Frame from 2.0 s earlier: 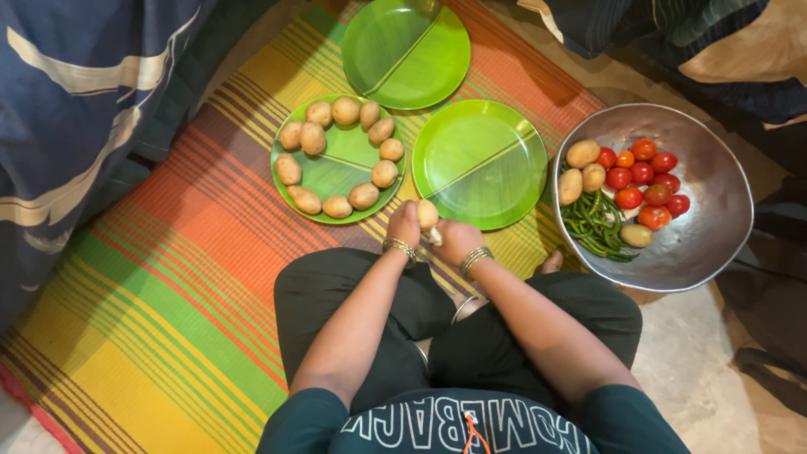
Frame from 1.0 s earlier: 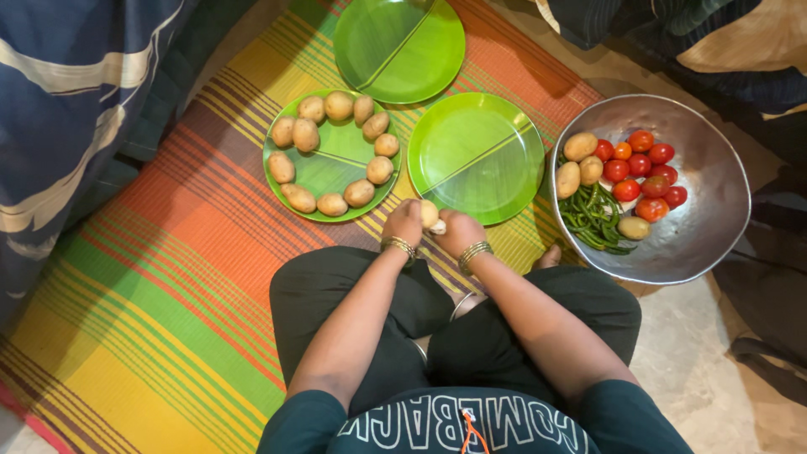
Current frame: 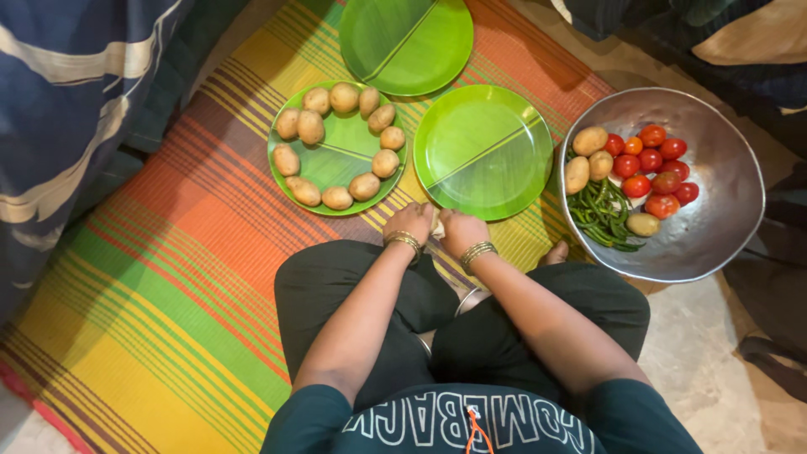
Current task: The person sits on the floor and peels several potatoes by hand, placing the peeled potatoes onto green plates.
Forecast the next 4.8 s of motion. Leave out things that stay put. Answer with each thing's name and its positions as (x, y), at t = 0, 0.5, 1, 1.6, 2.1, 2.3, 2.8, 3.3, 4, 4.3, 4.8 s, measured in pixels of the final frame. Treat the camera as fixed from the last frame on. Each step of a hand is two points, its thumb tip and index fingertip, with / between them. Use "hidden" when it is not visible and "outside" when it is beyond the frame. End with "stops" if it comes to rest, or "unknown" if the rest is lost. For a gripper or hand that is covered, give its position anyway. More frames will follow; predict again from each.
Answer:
light brown potato: (434, 219) (442, 223) (439, 233) (440, 223) (439, 222) (442, 215) (470, 242) (575, 267) outside (746, 331) (738, 312)
white tissue: (439, 230) (441, 225) (443, 220) (447, 227) (451, 234) (456, 232) (462, 251) (549, 291) (786, 369) (729, 374) (727, 353)
left hand: (426, 203)/(419, 216) (436, 207)/(434, 211) (438, 214)/(430, 221) (430, 208)/(434, 207) (430, 207)/(430, 205) (437, 209)/(429, 204) (458, 248)/(449, 239) (450, 259)/(439, 252) (417, 267)/(407, 261) (479, 296)/(480, 260) (457, 271)/(457, 253)
right hand: (443, 234)/(448, 219) (445, 222)/(452, 213) (454, 218)/(454, 211) (445, 224)/(452, 211) (445, 243)/(454, 217) (447, 243)/(457, 211) (449, 260)/(469, 226) (583, 275)/(590, 240) outside (761, 342)/(770, 291) (754, 320)/(757, 274)

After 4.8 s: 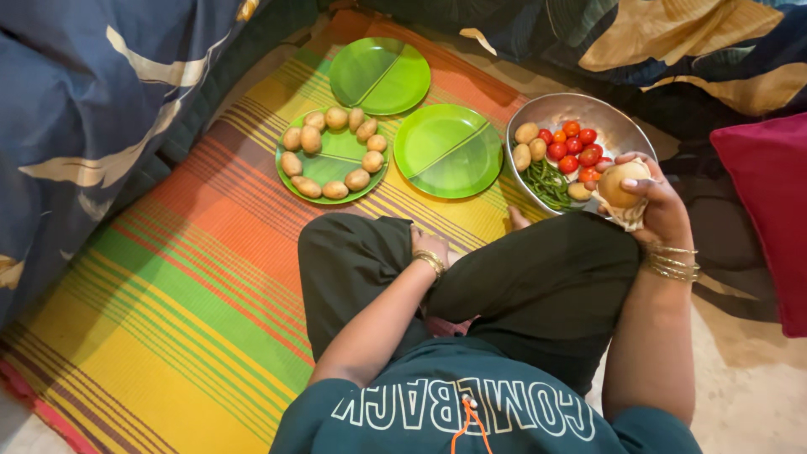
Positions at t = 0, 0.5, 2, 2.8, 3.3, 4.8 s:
light brown potato: (622, 184) (623, 186) (455, 194) (450, 197) (450, 186) (459, 172)
white tissue: (624, 213) (600, 203) (459, 213) (459, 217) (462, 200) (464, 209)
left hand: (444, 254)/(442, 243) (453, 243)/(453, 224) (451, 163)/(451, 154) (438, 172)/(446, 180) (459, 184)/(441, 182) (451, 169)/(450, 167)
right hand: (629, 183)/(624, 160) (648, 162)/(630, 164) (465, 176)/(445, 182) (460, 185)/(450, 198) (473, 176)/(458, 181) (466, 179)/(457, 190)

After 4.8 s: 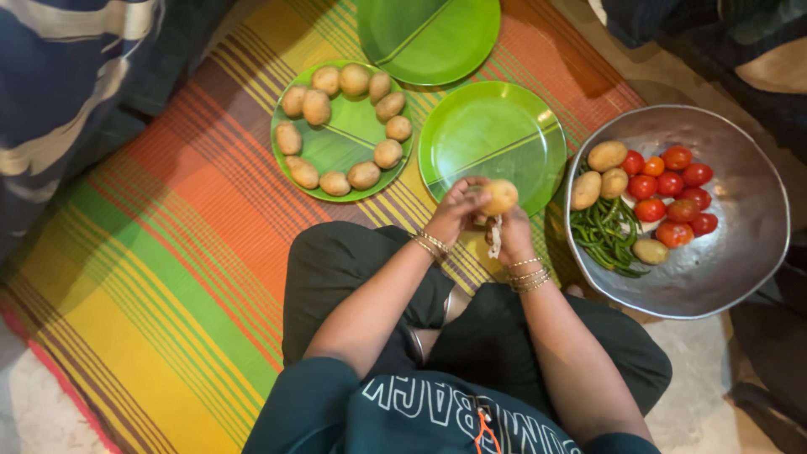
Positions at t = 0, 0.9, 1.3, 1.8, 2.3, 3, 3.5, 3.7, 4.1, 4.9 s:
light brown potato: (497, 197) (341, 99) (349, 101) (352, 97) (459, 153) (456, 226) (460, 213) (464, 206) (472, 198) (476, 203)
white tissue: (494, 236) (485, 239) (485, 240) (484, 240) (499, 223) (461, 260) (457, 244) (466, 236) (470, 230) (502, 190)
left hand: (486, 194)/(487, 181) (349, 110)/(331, 76) (359, 116)/(335, 89) (370, 108)/(338, 95) (455, 173)/(458, 133) (463, 246)/(461, 221) (461, 184)/(448, 225) (462, 183)/(450, 216) (479, 206)/(452, 201) (468, 200)/(471, 211)
right hand: (509, 195)/(493, 206) (479, 204)/(475, 216) (476, 205)/(473, 215) (475, 205)/(473, 214) (531, 192)/(497, 193) (473, 206)/(448, 218) (477, 198)/(474, 193) (480, 198)/(476, 194) (495, 194)/(469, 199) (498, 179)/(486, 189)

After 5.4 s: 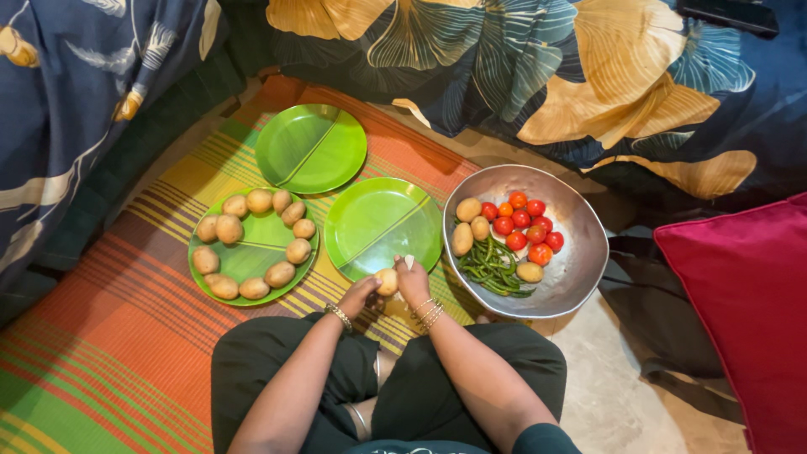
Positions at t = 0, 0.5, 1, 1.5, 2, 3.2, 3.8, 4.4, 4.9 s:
light brown potato: (386, 282) (381, 280) (380, 280) (384, 301) (362, 271) (376, 274) (368, 267) hidden hidden
white tissue: (407, 264) (402, 264) (410, 257) (391, 268) (369, 244) (382, 238) (403, 230) (405, 245) (394, 244)
left hand: (379, 279)/(387, 284) (387, 282)/(386, 277) (372, 270)/(381, 272) (383, 275)/(399, 280) (355, 253)/(361, 249) (375, 257)/(380, 255) (364, 243)/(368, 237) (398, 275)/(391, 238) (374, 258)/(374, 254)
right hand: (397, 258)/(395, 269) (392, 262)/(392, 270) (396, 250)/(398, 254) (403, 242)/(386, 234) (409, 247)/(405, 245) (406, 248)/(412, 254) (410, 254)/(411, 263) (413, 254)/(410, 257) (416, 251)/(420, 238)

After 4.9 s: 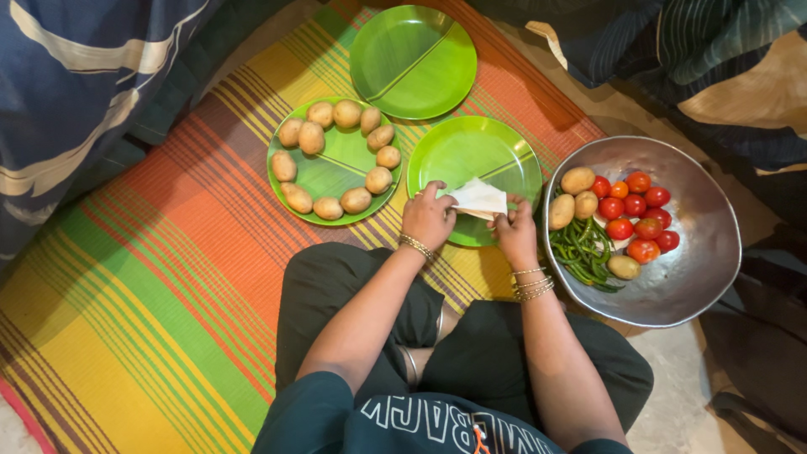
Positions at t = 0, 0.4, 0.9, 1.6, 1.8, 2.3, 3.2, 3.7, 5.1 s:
white tissue: (477, 199) (465, 211) (473, 166) (467, 213) (467, 213) (463, 220) (463, 221) (466, 219) (474, 233)
left hand: (453, 212)/(454, 206) (447, 225)/(449, 221) (447, 201)/(450, 198) (449, 233)/(444, 229) (449, 219)/(442, 215) (441, 220)/(433, 215) (447, 227)/(444, 197) (446, 241)/(450, 233) (453, 224)/(441, 213)
right hand: (497, 212)/(504, 198) (490, 231)/(489, 228) (492, 229)/(493, 198) (489, 249)/(488, 238) (482, 240)/(486, 226) (487, 227)/(498, 237) (473, 250)/(480, 238) (486, 244)/(486, 235) (498, 243)/(511, 242)

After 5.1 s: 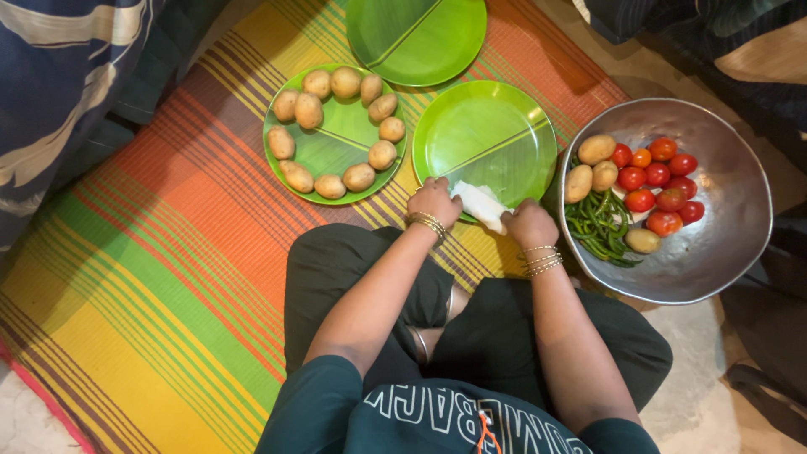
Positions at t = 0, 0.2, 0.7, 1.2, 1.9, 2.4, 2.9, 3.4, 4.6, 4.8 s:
light brown potato: hidden hidden hidden (457, 199) (474, 212) (482, 206) (483, 209) (483, 208) (480, 213) (477, 210)
white tissue: (480, 206) (480, 205) (477, 197) (473, 185) (477, 200) (485, 197) hidden hidden (495, 188) (477, 188)
left hand: (458, 197)/(446, 186) (460, 203)/(455, 192) (465, 206)/(460, 200) (453, 172)/(461, 175) (476, 182)/(487, 198) (476, 180)/(479, 219) (490, 198)/(480, 205) (481, 191)/(487, 194) (490, 195)/(480, 193) (482, 188)/(474, 191)
right hand: (505, 216)/(519, 214) (504, 208)/(509, 194) (482, 227)/(479, 203) (485, 198)/(490, 185) (462, 224)/(477, 196) (473, 206)/(483, 202) (499, 189)/(497, 197) (496, 186)/(488, 195) (491, 190)/(490, 189) (485, 193)/(477, 186)

